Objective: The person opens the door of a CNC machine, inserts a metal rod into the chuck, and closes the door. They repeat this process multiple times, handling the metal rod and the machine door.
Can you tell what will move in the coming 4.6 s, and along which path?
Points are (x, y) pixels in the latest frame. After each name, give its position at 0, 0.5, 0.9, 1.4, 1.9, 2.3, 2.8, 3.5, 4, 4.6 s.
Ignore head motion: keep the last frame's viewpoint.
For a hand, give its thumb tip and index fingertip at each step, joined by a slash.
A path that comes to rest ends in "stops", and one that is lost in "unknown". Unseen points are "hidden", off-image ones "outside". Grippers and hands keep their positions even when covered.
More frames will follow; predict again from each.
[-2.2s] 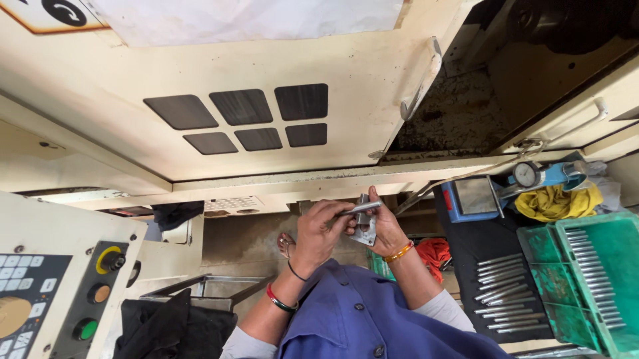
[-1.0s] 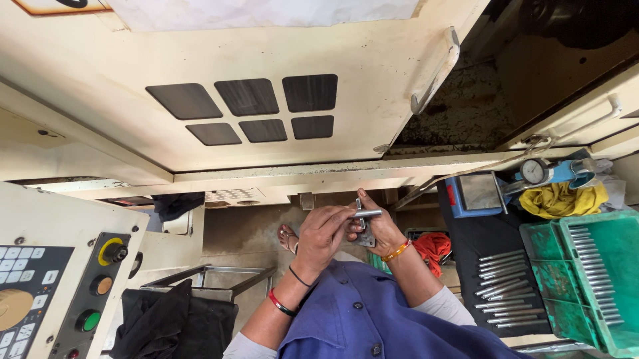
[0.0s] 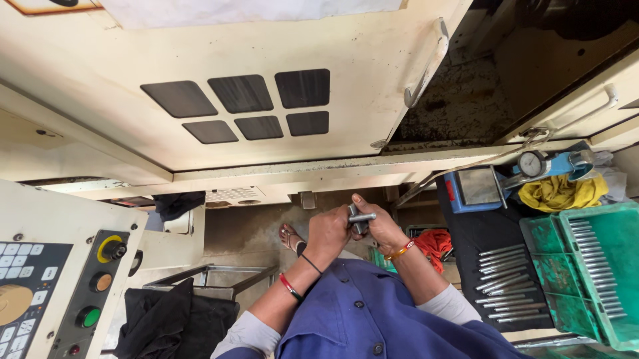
shiny machined steel rod: (356, 218) (360, 229) (358, 233) (355, 242) (344, 217) (352, 219) (300, 213) (342, 204) (363, 206) (361, 210)
U-shaped steel snap gauge: (355, 216) (359, 225) (354, 228) (351, 236) (365, 196) (361, 194) (332, 202) (370, 230) stops
U-shaped steel snap gauge: hidden hidden hidden hidden (367, 218) (368, 215) (370, 213) (372, 205) (363, 209) (363, 211)
left hand: (353, 225)/(346, 218) (372, 243)/(350, 231) (370, 243)/(347, 245) (364, 245)/(349, 254) (363, 232)/(344, 231) (356, 228)/(348, 219) (324, 210)/(306, 215) (346, 217)/(344, 204) (351, 215)/(353, 203) (349, 218)/(351, 205)
right hand: (357, 194)/(350, 220) (356, 201)/(360, 223) (350, 210)/(347, 218) (339, 223)/(355, 230) (369, 178)/(371, 198) (385, 182)/(369, 200) (373, 194)/(367, 201) (380, 188)/(371, 208) (371, 193)/(362, 211) (371, 194)/(360, 209)

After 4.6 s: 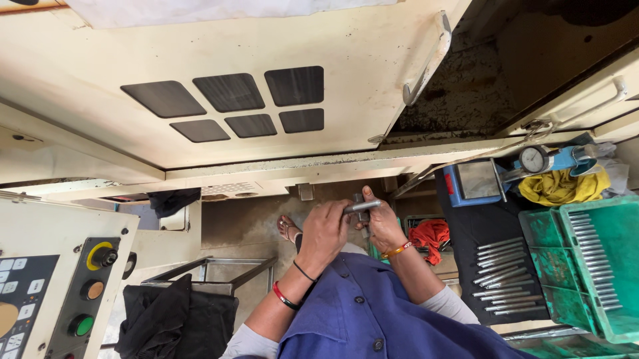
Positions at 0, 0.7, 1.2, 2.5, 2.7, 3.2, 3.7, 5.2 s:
shiny machined steel rod: (358, 207) (359, 221) (370, 234) (370, 240) (374, 239) (425, 226) (535, 266) hidden
U-shaped steel snap gauge: (365, 229) hidden hidden (419, 251) (455, 241) (481, 225) stops
U-shaped steel snap gauge: (360, 207) (357, 220) (366, 226) (427, 230) (464, 232) (496, 213) stops
left hand: (347, 216)/(348, 203) (354, 222)/(352, 220) (367, 249)/(354, 238) (376, 240)/(368, 243) (377, 241)/(370, 243) (423, 236)/(411, 232) (489, 258)/(503, 258) (415, 135)/(399, 104)
right hand: (369, 189)/(358, 205) (363, 200)/(358, 216) (365, 204)/(363, 224) (433, 218)/(427, 233) (475, 212)/(465, 221) (457, 220)/(438, 217) (525, 264)/(527, 260) (607, 268)/(606, 271)

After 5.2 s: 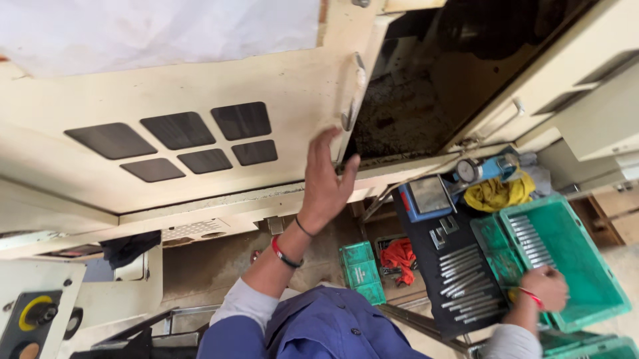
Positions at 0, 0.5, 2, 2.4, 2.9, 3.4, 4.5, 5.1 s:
plain steel rod: hidden hidden hidden (451, 256) (405, 154) (365, 111) (366, 116) (365, 117)
left hand: (357, 158)/(339, 132) (373, 111)/(361, 109) (375, 111)/(364, 109) (375, 110)/(365, 108) (371, 123)/(365, 104) (370, 133)/(360, 108) (368, 139)/(357, 109) (367, 142)/(355, 102)
right hand: (548, 264)/(549, 267) (428, 243)/(449, 240) (464, 237)/(473, 254) (444, 244)/(440, 253) (394, 140)/(388, 124) (360, 85)/(353, 103) (365, 88)/(352, 102) (351, 97)/(351, 106)

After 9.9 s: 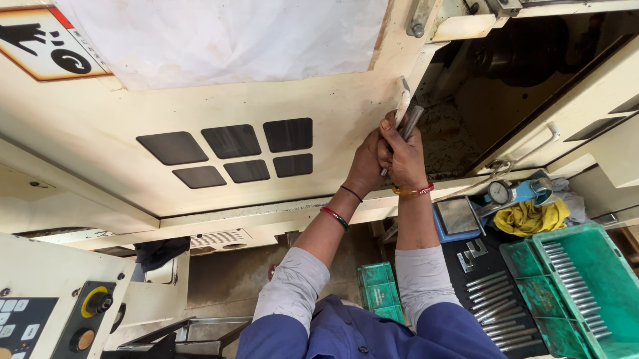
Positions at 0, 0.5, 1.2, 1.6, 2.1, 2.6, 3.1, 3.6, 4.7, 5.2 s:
plain steel rod: (402, 139) (401, 139) (402, 139) (388, 153) (388, 148) (387, 148) (386, 149) (387, 148) (386, 148) hidden
left hand: (398, 162)/(386, 124) (399, 163)/(386, 124) (399, 162)/(387, 124) (348, 187)/(361, 159) (452, 260)/(476, 233) (525, 290)/(557, 257) (580, 324)/(606, 288) (558, 317)/(561, 284) (375, 260)/(349, 260) (444, 133)/(397, 72)
right hand: (385, 122)/(390, 130) (384, 122)/(389, 131) (384, 123)/(389, 132) (373, 133)/(385, 142) (367, 136)/(383, 148) (367, 134)/(383, 146) (363, 136)/(379, 147) (364, 136)/(380, 145) (364, 136)/(380, 146) (384, 131)/(375, 129)

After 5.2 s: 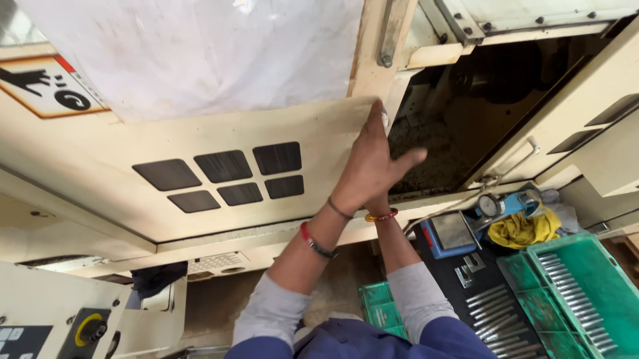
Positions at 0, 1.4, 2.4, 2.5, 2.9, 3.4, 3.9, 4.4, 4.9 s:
cream sliding machine door: (217, 131) (217, 131) (217, 131) (217, 131) (217, 131) (216, 132) (213, 133) (255, 112) (303, 81)
plain steel rod: hidden hidden hidden hidden hidden hidden hidden (378, 177) (387, 137)
left hand: (424, 152)/(377, 97) (398, 143)/(375, 114) (402, 148)/(389, 140) (400, 149)/(388, 133) (399, 148)/(386, 134) (397, 149)/(383, 143) (390, 151)/(374, 150) (368, 148)/(362, 159) (369, 138)/(372, 155)
right hand: (372, 151)/(364, 149) (368, 163)/(363, 151) (363, 166)/(367, 151) (360, 168)/(370, 150) (357, 168)/(370, 149) (357, 174)/(361, 162) (363, 174)/(358, 167) (372, 167)/(360, 165) (396, 103)/(394, 116)

